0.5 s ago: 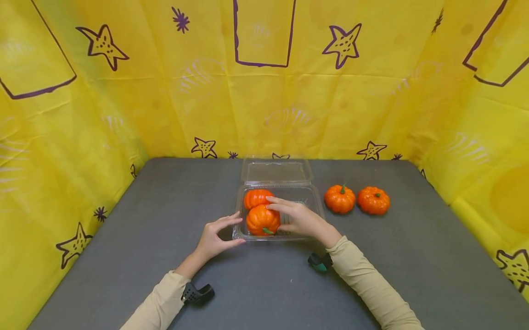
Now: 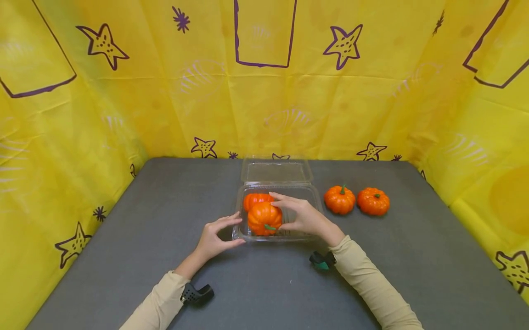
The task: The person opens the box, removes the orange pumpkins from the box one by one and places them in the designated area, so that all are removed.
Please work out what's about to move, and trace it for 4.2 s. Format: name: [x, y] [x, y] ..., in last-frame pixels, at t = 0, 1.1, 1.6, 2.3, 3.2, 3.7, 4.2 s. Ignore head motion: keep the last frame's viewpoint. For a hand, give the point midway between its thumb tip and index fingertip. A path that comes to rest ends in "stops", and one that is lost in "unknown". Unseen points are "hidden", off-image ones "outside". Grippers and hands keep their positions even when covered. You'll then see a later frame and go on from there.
small orange pumpkin: [264, 219] [268, 218] [275, 212] [292, 209] [323, 217] [331, 220] [340, 219]
right hand: [271, 218] [275, 217] [282, 214] [298, 210] [333, 219] [339, 218] [349, 220]

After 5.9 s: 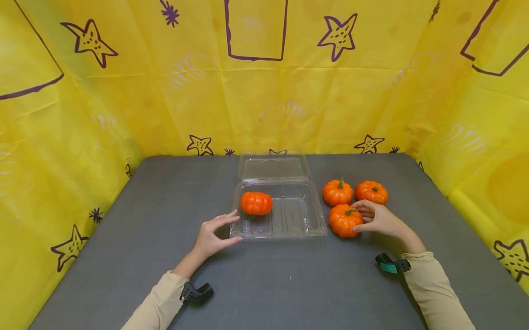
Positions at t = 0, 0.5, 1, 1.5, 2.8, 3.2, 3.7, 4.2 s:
small orange pumpkin: [256, 204] [256, 204] [256, 204] [256, 204] [255, 202] [256, 202] [263, 199] [272, 200]
right hand: [352, 219] [355, 216] [341, 199] [297, 187] [248, 208] [252, 208] [260, 201] [272, 199]

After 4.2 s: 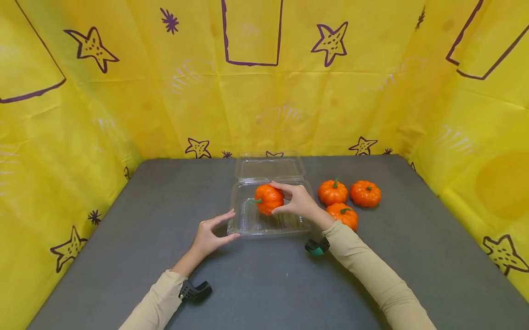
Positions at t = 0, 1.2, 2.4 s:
small orange pumpkin: [269, 199] [306, 196] [379, 208]
right hand: [268, 199] [315, 200] [391, 212]

